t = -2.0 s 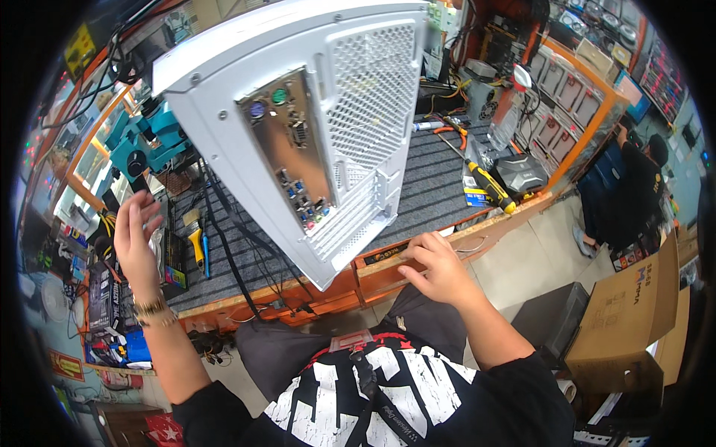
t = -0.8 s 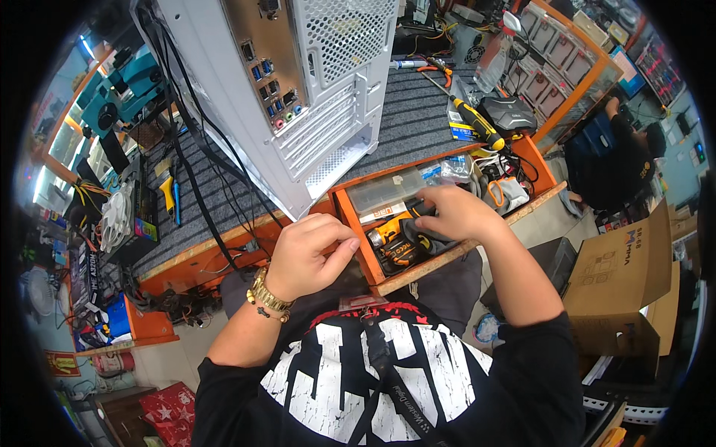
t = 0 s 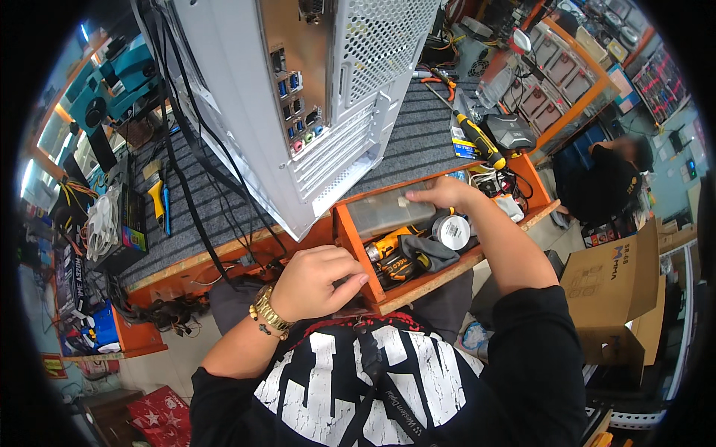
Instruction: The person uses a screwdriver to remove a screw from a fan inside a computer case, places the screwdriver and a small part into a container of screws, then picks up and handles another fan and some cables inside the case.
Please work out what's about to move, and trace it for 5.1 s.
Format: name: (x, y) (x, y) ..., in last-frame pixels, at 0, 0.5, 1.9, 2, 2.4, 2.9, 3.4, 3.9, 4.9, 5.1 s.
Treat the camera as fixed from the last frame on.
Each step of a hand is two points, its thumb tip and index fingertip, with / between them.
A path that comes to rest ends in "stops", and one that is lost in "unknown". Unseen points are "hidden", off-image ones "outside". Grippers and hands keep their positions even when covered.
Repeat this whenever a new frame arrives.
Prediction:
clear plastic screw organizer box: (394, 209) (410, 211) (452, 203) (457, 204) (451, 203) (449, 198) (473, 208) (478, 207) stops
small black screws: hidden hidden hidden hidden hidden hidden hidden hidden (442, 140) (423, 159)
left hand: (359, 276)/(356, 275) (374, 279)/(370, 273) (435, 242)/(413, 241) (442, 247)/(418, 254) (446, 250)/(421, 272) (468, 238)/(469, 247) (421, 162)/(422, 160) (420, 151)/(418, 153) (433, 133)/(443, 141) (417, 132)/(444, 146)
right hand: (404, 192)/(417, 197) (440, 203)/(444, 213) (496, 218)/(486, 220) (497, 214)/(488, 215) (494, 205)/(494, 213) (474, 270)/(476, 199) (543, 217)/(541, 177) stops

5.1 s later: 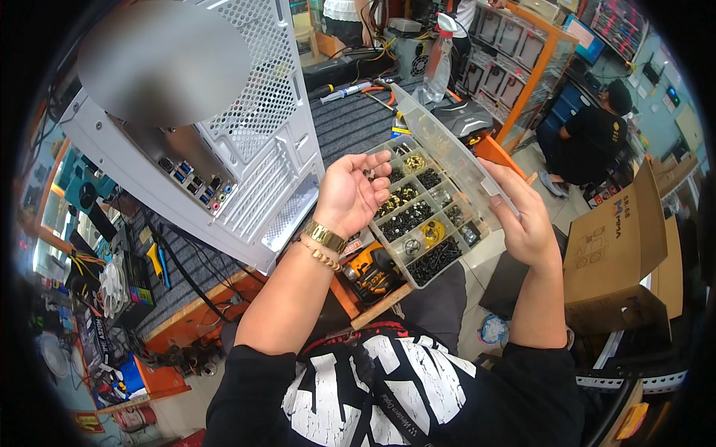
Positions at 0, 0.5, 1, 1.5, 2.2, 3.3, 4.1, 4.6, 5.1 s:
orange wooden drawer: (371, 266) (371, 266) (371, 266) (371, 266) (371, 266) (371, 266) (371, 266) (371, 266) (385, 240)
clear plastic screw organizer box: (422, 210) (416, 210) (405, 201) (400, 200) (402, 202) (385, 216) (368, 275) (347, 233) (327, 233)
left hand: (358, 150)/(387, 156) (343, 156)/(379, 165) (366, 200)/(358, 219) (371, 200)/(356, 200) (362, 179)/(340, 194) (389, 210)/(375, 240) (410, 272)/(411, 300) (343, 280)/(360, 282) (299, 297)/(292, 308)
right hand: (496, 200)/(483, 161) (487, 211)/(480, 169) (401, 270)/(398, 233) (404, 268)/(398, 233) (403, 267)/(398, 232) (428, 214)/(446, 189) (445, 220)/(460, 221) (380, 225)/(390, 199) (467, 223)/(463, 216)

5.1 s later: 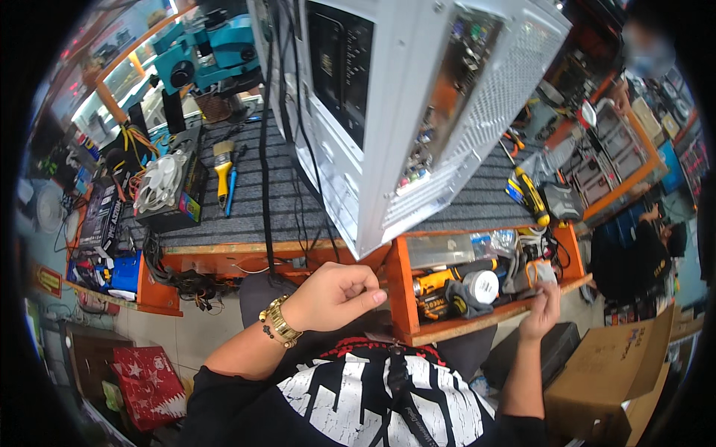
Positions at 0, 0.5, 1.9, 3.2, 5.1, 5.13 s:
white computer case: (394, 106) (394, 106) (391, 92) (421, 113) (348, 77) (344, 76)
orange wooden drawer: (487, 279) (478, 244) (468, 253) stops
left hand: (383, 295)/(367, 301) (453, 385)/(456, 367) (333, 206)/(301, 170) (302, 110)/(306, 94) (257, 131)/(249, 107) (255, 136)/(246, 109)
right hand: (533, 290)/(529, 283) (522, 231)/(527, 216) (506, 117)/(467, 102) (562, 197)/(515, 202) (388, 138)/(364, 166) (383, 136)/(357, 163)

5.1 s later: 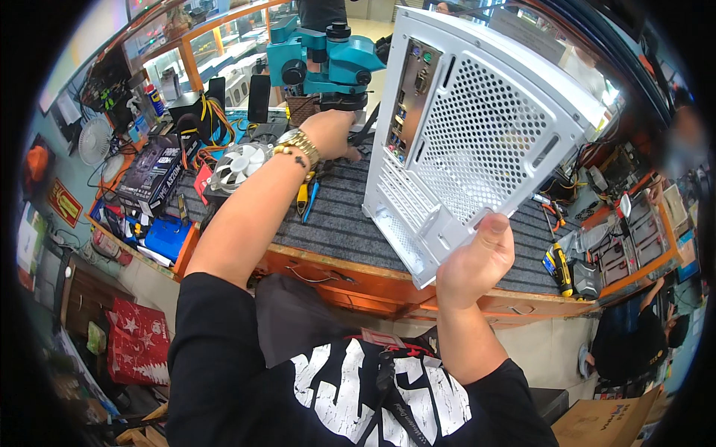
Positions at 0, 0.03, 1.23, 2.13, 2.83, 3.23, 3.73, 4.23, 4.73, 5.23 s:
yellow and black screwdriver: (560, 266) (560, 266) (555, 254) (457, 317) (416, 300) (470, 329) (551, 290) (539, 266) (546, 278) (546, 278)
clear white case fan with cable: (238, 167) (238, 167) (238, 167) (238, 167) (238, 167) (238, 167) (262, 155) (183, 120) (359, 309) (458, 287)
left hand: (352, 151)/(349, 125) (349, 155)/(345, 126) (338, 212)/(330, 221) (315, 216)/(367, 231) (293, 223)/(357, 228) (314, 227)/(337, 224) (277, 172)/(240, 134) (186, 119)/(181, 98) (360, 333)/(368, 280) (418, 294)/(433, 264)
right hand: (502, 215)/(469, 226) (499, 213)/(465, 222) (554, 272)/(565, 266) (472, 345)/(481, 318) (428, 324)/(434, 299) (466, 342)/(482, 318) (542, 310)/(552, 301) (532, 280)/(546, 275) (444, 359)/(465, 287) (492, 283)/(479, 277)

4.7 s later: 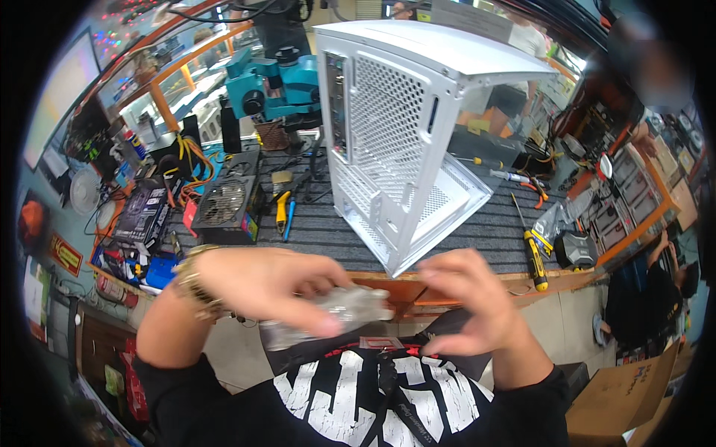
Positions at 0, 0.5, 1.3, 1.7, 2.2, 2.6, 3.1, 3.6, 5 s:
clear white case fan with cable: (336, 313) (433, 278) (490, 193) (439, 204) (469, 291) (427, 317) (341, 308) (295, 309) (313, 310)
left hand: (330, 333)/(341, 285) (390, 291)/(402, 260) (405, 316)/(417, 284) (401, 323)/(413, 309) (408, 272)/(425, 268) (401, 300)/(412, 291) (281, 280)/(284, 257) (272, 269)/(288, 248) (300, 269)/(305, 267)
right hand: (422, 349)/(424, 276) (467, 268)/(454, 265) (517, 209)/(499, 200) (466, 217)/(455, 211) (501, 300)/(494, 272) (451, 331)/(446, 313) (369, 318)/(364, 302) (336, 299)/(331, 274) (318, 276)/(305, 269)

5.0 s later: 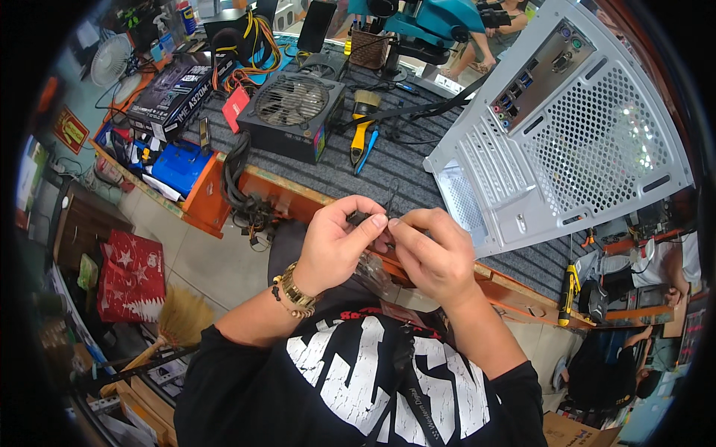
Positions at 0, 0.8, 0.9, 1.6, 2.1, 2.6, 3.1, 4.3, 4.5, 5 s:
clear white case fan with cable: (373, 272) (381, 260) (384, 258) (386, 270) (383, 264) (379, 257) (360, 251) (563, 324) (561, 325) (565, 340)
left hand: (381, 220)/(383, 219) (387, 231)/(389, 223) (389, 231)/(391, 226) (395, 241)/(389, 232) (397, 242)/(392, 237) (390, 224)/(389, 221) (376, 217)/(377, 215) (341, 147)/(350, 151) (364, 185)/(378, 187) (530, 348)/(545, 332)
right hand: (401, 236)/(395, 226) (405, 218)/(401, 229) (406, 219)/(401, 230) (409, 241)/(411, 233) (411, 237)/(410, 230) (411, 234)/(414, 229) (424, 287)/(425, 272) (574, 292)/(563, 301) (591, 294)/(578, 306) (601, 298)/(589, 298)

